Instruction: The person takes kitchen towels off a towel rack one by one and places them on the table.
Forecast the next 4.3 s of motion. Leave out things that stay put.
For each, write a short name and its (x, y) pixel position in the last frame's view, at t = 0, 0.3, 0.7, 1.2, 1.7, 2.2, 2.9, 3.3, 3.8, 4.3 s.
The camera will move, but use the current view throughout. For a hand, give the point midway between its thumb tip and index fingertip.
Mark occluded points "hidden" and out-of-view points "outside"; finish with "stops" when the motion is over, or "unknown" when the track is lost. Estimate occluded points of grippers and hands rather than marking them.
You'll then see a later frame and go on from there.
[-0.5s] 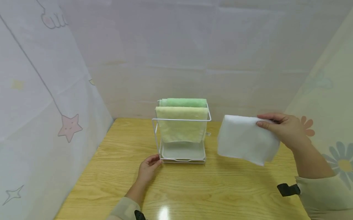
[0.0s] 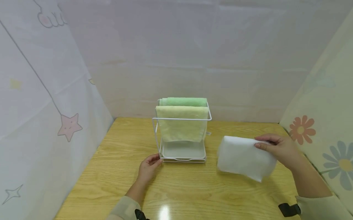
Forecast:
white towel: (247, 157) (249, 173) (250, 186) (241, 177) (237, 172) (235, 169) (234, 170) (234, 170) (235, 169) (236, 168)
right hand: (250, 142) (253, 156) (250, 166) (239, 154) (231, 148) (228, 147) (228, 148) (224, 160) (216, 174) (216, 176)

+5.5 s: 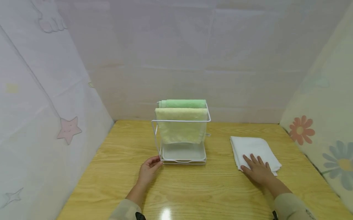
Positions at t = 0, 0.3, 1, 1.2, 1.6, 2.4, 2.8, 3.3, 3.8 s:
white towel: (254, 154) (256, 153) (259, 148) (260, 148) (261, 145) (266, 145) stops
right hand: (237, 161) (240, 160) (247, 156) (248, 155) (249, 153) (242, 139) (224, 112) (200, 102) (181, 107)

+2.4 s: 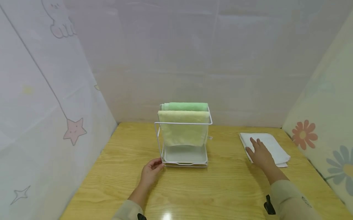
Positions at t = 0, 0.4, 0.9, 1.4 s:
right hand: (244, 143) (226, 116) (202, 105) (184, 110)

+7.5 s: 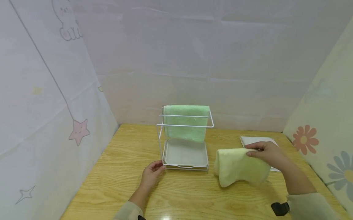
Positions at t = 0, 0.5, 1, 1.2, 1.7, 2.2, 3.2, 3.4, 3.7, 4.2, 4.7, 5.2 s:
yellow towel: (243, 166) (236, 162) (233, 160) (232, 160) (233, 162) (234, 168) (235, 168) (235, 168) (235, 166) (230, 159) (229, 153) (231, 151)
right hand: (241, 150) (235, 147) (229, 144) (228, 144) (230, 145) (240, 151) (233, 159) (226, 167) (221, 169) (218, 163) (218, 158) (220, 155)

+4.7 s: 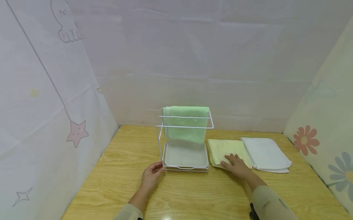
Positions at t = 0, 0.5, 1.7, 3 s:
right hand: (219, 159) (220, 157) (222, 139) (188, 107)

